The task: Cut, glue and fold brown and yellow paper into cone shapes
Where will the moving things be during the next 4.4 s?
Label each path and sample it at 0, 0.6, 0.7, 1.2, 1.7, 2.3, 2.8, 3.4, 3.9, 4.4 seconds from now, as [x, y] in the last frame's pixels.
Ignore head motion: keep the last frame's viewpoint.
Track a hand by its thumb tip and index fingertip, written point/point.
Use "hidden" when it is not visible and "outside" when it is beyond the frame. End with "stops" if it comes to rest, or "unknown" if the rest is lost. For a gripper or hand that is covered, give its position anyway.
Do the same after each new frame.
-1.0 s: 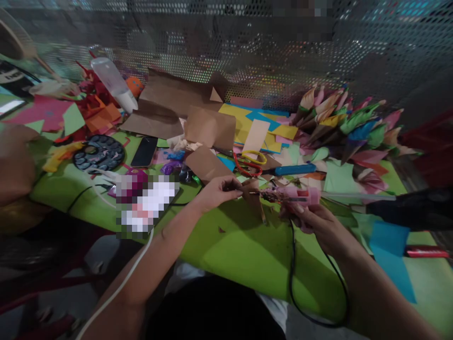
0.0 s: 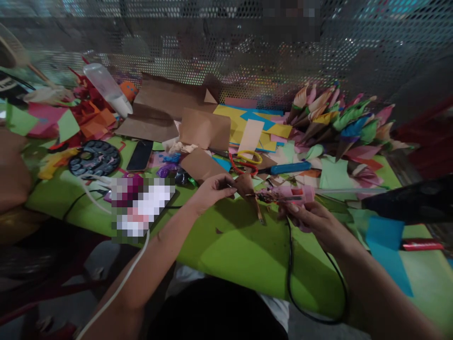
pink hot glue gun: [292, 197] [293, 198] [293, 197] [295, 196] [295, 196] [295, 196] [323, 180] [328, 210] [325, 215] [325, 215]
brown paper cone: [244, 185] [244, 184] [244, 184] [243, 182] [243, 182] [241, 181] [238, 179] [221, 218] [221, 221] [223, 223]
thin yellow stick tool: [259, 212] [259, 212] [259, 212] [259, 212] [259, 212] [259, 212] [259, 212] [259, 212] [254, 208] [262, 221]
left hand: [240, 191]/[233, 187] [240, 190]/[232, 186] [239, 189]/[231, 185] [237, 187]/[230, 183] [237, 186]/[230, 183] [235, 183]/[226, 180] [230, 182]/[221, 179] [212, 221]/[207, 217] [202, 229]/[213, 218] [207, 226]/[218, 219]
right hand: [287, 205]/[280, 218] [287, 204]/[281, 218] [288, 204]/[281, 218] [290, 204]/[284, 217] [288, 204]/[284, 218] [291, 201]/[285, 218] [324, 185]/[312, 201] [335, 217]/[347, 226] [261, 204]/[263, 199] [271, 221]/[269, 211]

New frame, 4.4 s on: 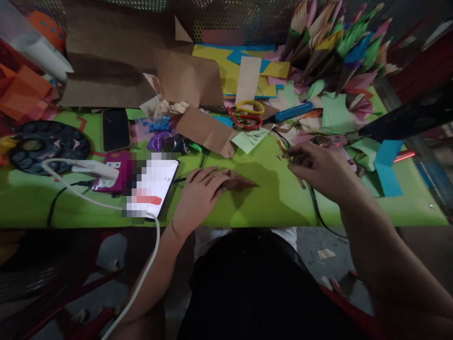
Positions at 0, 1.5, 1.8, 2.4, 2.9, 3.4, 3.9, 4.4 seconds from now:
thin yellow stick tool: [290, 162] [245, 191] [248, 192] [256, 194] [257, 193] [242, 194] [257, 194] [261, 193]
left hand: [224, 188]/[233, 179] [226, 193]/[231, 187] stops
right hand: [287, 165]/[283, 158] [252, 207]/[241, 194] [254, 207]/[245, 194] [264, 207]/[253, 196] [264, 209]/[254, 197] [249, 211]/[238, 197] [265, 210]/[255, 197] [271, 209]/[260, 197]

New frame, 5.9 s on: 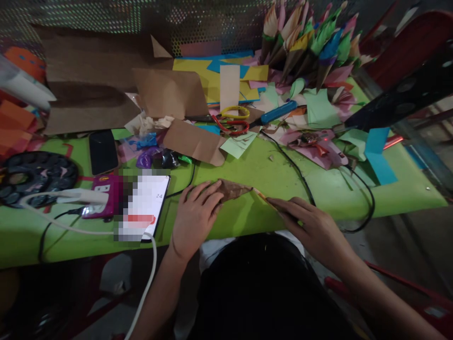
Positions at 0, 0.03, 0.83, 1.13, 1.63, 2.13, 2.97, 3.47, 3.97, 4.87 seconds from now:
brown paper cone: [232, 190] [232, 190] [234, 190] [232, 190] [233, 191] [238, 187] [248, 176] [246, 172] [255, 174] [260, 181]
thin yellow stick tool: [265, 199] [266, 199] [239, 202] [262, 194] [260, 165] stops
left hand: [218, 204]/[225, 197] [219, 203]/[225, 197] [221, 204]/[226, 198] [219, 204]/[225, 198] [221, 201]/[220, 194] [233, 192]/[233, 193] [262, 187]/[253, 166] [255, 182]/[253, 166] [255, 184]/[257, 173] [265, 197]/[261, 172]
right hand: [282, 212]/[267, 201] [281, 211]/[267, 201] [254, 212]/[241, 203] [276, 203]/[263, 194] [260, 181]/[251, 172] [252, 194]/[241, 181] [261, 190]/[253, 172] [263, 192]/[257, 173] [280, 185]/[275, 166] [275, 184]/[266, 180]

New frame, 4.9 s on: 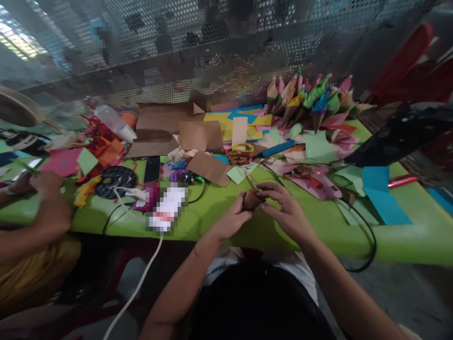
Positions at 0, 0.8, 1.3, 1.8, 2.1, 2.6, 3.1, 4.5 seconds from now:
brown paper cone: [251, 200] [210, 159] [186, 156] hidden hidden hidden hidden hidden
small brown paper sheet: [200, 136] [200, 136] [200, 136] [200, 136] [200, 136] [200, 136] [192, 127] [166, 140]
left hand: [254, 213]/[256, 194] [214, 165]/[210, 162] [197, 162]/[189, 156] [204, 160]/[197, 146] [228, 171]/[230, 160] [232, 181]/[232, 173] [243, 188]/[240, 180] [246, 197]/[240, 189]
right hand: [260, 203]/[254, 199] [292, 212]/[286, 205] [292, 216]/[285, 208] [297, 215]/[289, 205] [286, 173]/[276, 167] [219, 139]/[218, 132] [202, 113]/[204, 112] [189, 154]/[183, 151]

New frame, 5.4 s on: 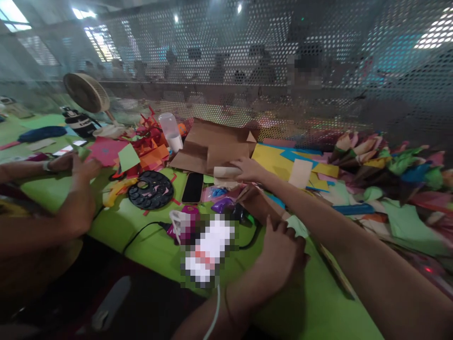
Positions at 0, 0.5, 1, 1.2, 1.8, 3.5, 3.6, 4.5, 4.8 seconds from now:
large yellow paper sheet: [275, 162] [275, 162] [273, 160] [274, 156] [275, 158] [342, 245] [341, 252] [302, 282] [296, 334]
large blue paper sheets: hidden [293, 147] [303, 149] [278, 169] [278, 171] [291, 162] stops
left hand: [309, 258]/[298, 244] [303, 246]/[302, 237] [294, 239]/[295, 232] [293, 238]/[294, 231] [322, 269]/[331, 256] [309, 277]/[312, 242] [300, 289]/[301, 256] [276, 325]/[292, 324] outside/[277, 331]
right hand: [236, 178]/[229, 165] [313, 168]/[306, 168] [318, 178]/[315, 180] [316, 174]/[315, 174] [306, 162]/[306, 157] [427, 337]/[395, 336] outside/[404, 334] outside outside/[391, 315]

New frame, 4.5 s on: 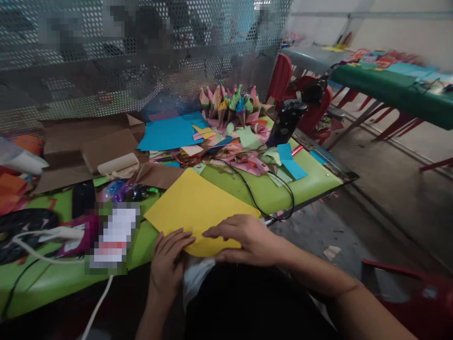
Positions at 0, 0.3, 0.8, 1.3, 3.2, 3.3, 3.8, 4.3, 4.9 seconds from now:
large yellow paper sheet: [197, 212] [209, 243] [221, 235] [205, 206] [210, 198] [210, 200] [195, 176] [201, 195] [211, 208]
left hand: [183, 249]/[194, 240] [184, 256]/[187, 252] [191, 250]/[192, 248] [178, 237]/[176, 230] [173, 213]/[178, 210] [175, 215]/[179, 215] [174, 205]/[171, 217] [182, 223]/[179, 232] [176, 234]/[176, 247]
right hand: [212, 261]/[203, 239] [245, 207]/[238, 196] [249, 221]/[233, 217] [235, 210]/[237, 211] [242, 183]/[235, 178] [238, 184]/[237, 180] [210, 247]/[194, 233] [229, 189]/[230, 172] [237, 208]/[237, 183]

